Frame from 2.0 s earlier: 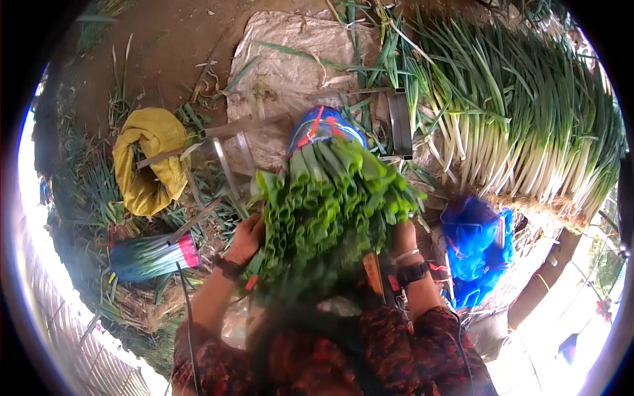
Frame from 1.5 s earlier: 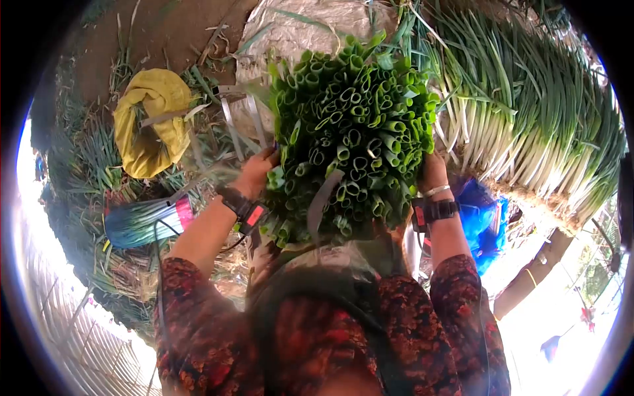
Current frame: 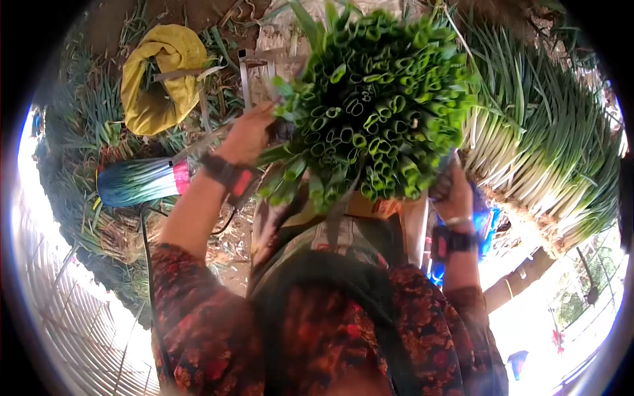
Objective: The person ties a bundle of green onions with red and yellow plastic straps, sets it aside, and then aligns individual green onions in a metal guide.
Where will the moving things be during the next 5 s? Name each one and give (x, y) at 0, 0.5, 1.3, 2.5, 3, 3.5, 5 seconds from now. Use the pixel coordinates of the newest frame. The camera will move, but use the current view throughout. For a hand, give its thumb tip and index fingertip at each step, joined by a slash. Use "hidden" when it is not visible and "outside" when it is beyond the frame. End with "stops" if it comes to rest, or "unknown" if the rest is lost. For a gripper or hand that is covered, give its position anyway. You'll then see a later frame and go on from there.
green onion bundle in blue mesh bag: (374, 114) (393, 100) (356, 144) (404, 155) (367, 138) (377, 137) (315, 138)
red plastic strap: (370, 74) (370, 74) (370, 74) (356, 81) (337, 76) (339, 76) (332, 81)
left hand: (277, 129)/(280, 112) (303, 110)/(305, 101) (248, 195)/(253, 200) (386, 123)/(384, 118) (335, 117)/(336, 106) (342, 126)/(344, 120) (260, 112)/(262, 105)
right hand: (454, 163)/(451, 175) (445, 160)/(436, 157) (411, 211)/(411, 212) (393, 200)/(391, 195) (413, 168)/(409, 159) (378, 135)/(373, 131) (343, 76)/(354, 89)

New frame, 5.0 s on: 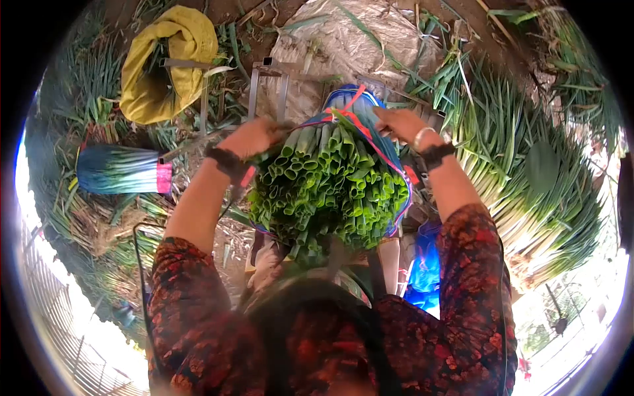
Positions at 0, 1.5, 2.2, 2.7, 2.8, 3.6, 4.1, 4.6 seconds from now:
green onion bundle in blue mesh bag: (335, 173) (309, 168) (320, 178) (324, 179) (327, 177) (305, 181) (333, 185) (339, 187)
red plastic strap: (352, 114) (392, 178) (338, 78) (338, 83) (338, 86) (433, 233) (424, 202) (408, 185)
left hand: (283, 134)/(283, 126) (269, 150)/(275, 149) (304, 153)/(307, 140) (315, 120)/(311, 122) (318, 121)/(315, 122) (286, 184)/(289, 183) (265, 185)/(272, 176) (314, 163)/(315, 153)
right hand: (375, 118)/(379, 131) (400, 161)/(400, 182) (343, 73)/(344, 66) (351, 70)/(340, 80) (349, 70)/(336, 82) (421, 218)/(428, 240) (440, 227)/(450, 211) (421, 189)/(417, 175)

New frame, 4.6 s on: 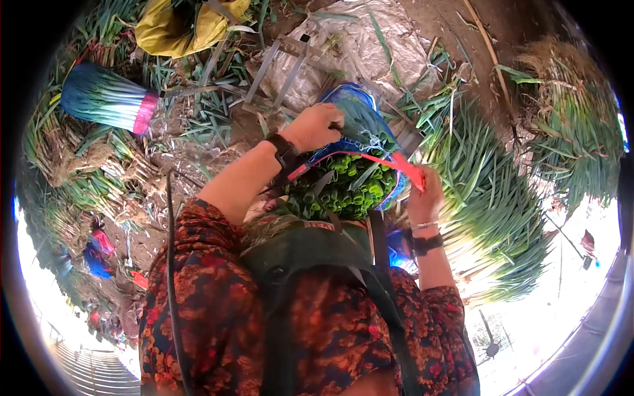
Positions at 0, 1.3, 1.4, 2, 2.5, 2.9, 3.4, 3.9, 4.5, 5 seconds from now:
green onion bundle in blue mesh bag: (352, 158) (326, 149) (328, 148) (325, 148) (327, 150) (334, 144) (325, 139) (330, 144) (329, 147) (329, 150)
red plastic strap: (408, 170) (339, 105) (338, 101) (368, 104) (348, 110) (358, 122) (359, 115) (364, 114) (377, 128) (385, 146)
left hand: (336, 133)/(339, 126) (292, 93)/(286, 87) (298, 95)/(294, 86) (288, 119)/(289, 115) (315, 109)/(311, 109) (303, 130)/(302, 127) (290, 107)/(290, 101) (295, 101)/(299, 97) (274, 113)/(274, 107) (247, 67)/(236, 68)
right hand: (415, 178)/(416, 165) (352, 114)/(355, 109) (353, 113)/(357, 109) (362, 112)/(365, 114) (362, 117)/(362, 112) (374, 125)/(374, 115) (374, 124)/(376, 112) (375, 119)/(379, 113) (376, 140)/(383, 142) (388, 158)/(395, 155)

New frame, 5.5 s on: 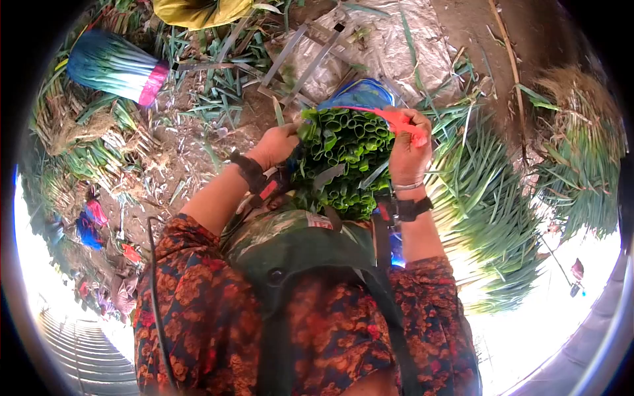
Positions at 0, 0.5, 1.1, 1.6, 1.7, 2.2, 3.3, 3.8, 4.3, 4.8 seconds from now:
green onion bundle in blue mesh bag: (347, 148) (369, 148) (450, 177) (441, 148) (437, 143) (413, 127) (383, 126) (360, 120) (382, 181) (390, 280)
red plastic strap: (401, 122) (390, 190) (539, 177) (522, 127) (512, 115) (496, 96) (408, 71) (429, 162) (495, 241) outside
left hand: (298, 136)/(299, 128) (313, 178)/(308, 170) (423, 142)/(430, 123) (403, 174)/(419, 134) (409, 179)/(429, 138) (365, 182)/(368, 176) (357, 168)/(355, 168) (308, 157)/(314, 158) (345, 210)/(336, 217) (486, 299)/(481, 277)
right hand: (399, 121)/(404, 114) (394, 187)/(390, 184) (542, 148)/(539, 151) (529, 108)/(530, 112) (525, 100)/(524, 102) (516, 82)/(511, 80) (461, 53)/(445, 51) (459, 154)/(452, 153) (509, 200)/(498, 199) unknown

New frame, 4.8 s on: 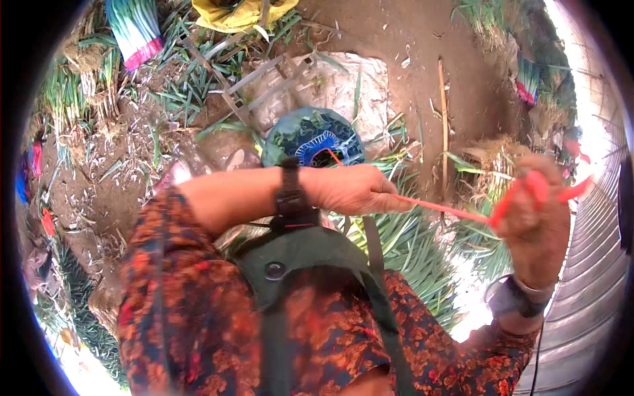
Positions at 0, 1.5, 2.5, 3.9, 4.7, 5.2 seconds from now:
green onion bundle in blue mesh bag: (313, 144) (337, 181) (340, 196) (290, 142) (291, 167) (290, 167)
red plastic strap: (495, 213) (362, 96) (306, 134) (257, 134) stops
left hand: (400, 212)/(392, 207) (334, 143)/(317, 172) (345, 194)/(336, 198) (257, 118)/(255, 121) (270, 156)/(267, 145) (267, 149)/(265, 151)
right hand: (545, 176)/(526, 159) (400, 133)/(412, 125) (330, 139)/(321, 131) (322, 141)/(322, 134) (360, 200)/(356, 208) (346, 162)/(347, 162)

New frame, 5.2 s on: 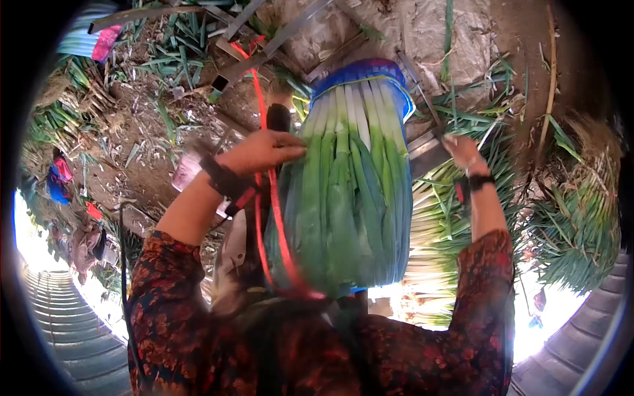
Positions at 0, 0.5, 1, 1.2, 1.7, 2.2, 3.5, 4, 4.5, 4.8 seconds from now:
green onion bundle in blue mesh bag: (347, 183) (345, 188) (345, 175) (347, 177) (351, 177) (345, 177) (390, 225) (421, 242) (398, 231) (425, 258)
red plastic strap: (269, 183) (269, 183) (269, 183) (269, 183) (269, 183) (269, 183) (269, 183) (419, 368) outside outside
yellow plastic strap: (362, 79) (360, 85) (361, 93) (361, 96) (353, 177) (355, 160) hidden hidden (477, 228) (521, 265)
left hand: (299, 155)/(299, 147) (329, 115)/(326, 99) (336, 89)/(334, 79) (320, 94)/(315, 95) (294, 204)/(289, 199) (277, 188)/(276, 189) (334, 279)/(307, 232) (409, 348)/(400, 308) (348, 287)/(328, 262) (429, 293)/(393, 276)
right hand: (440, 143)/(442, 138) (394, 96)/(397, 95) (389, 109)/(389, 103) (400, 109)/(400, 97) (417, 194)/(417, 186) (385, 219)/(383, 217) (402, 243)/(404, 238) (404, 233)/(404, 229) (401, 253)/(403, 246) (418, 275)/(420, 265)

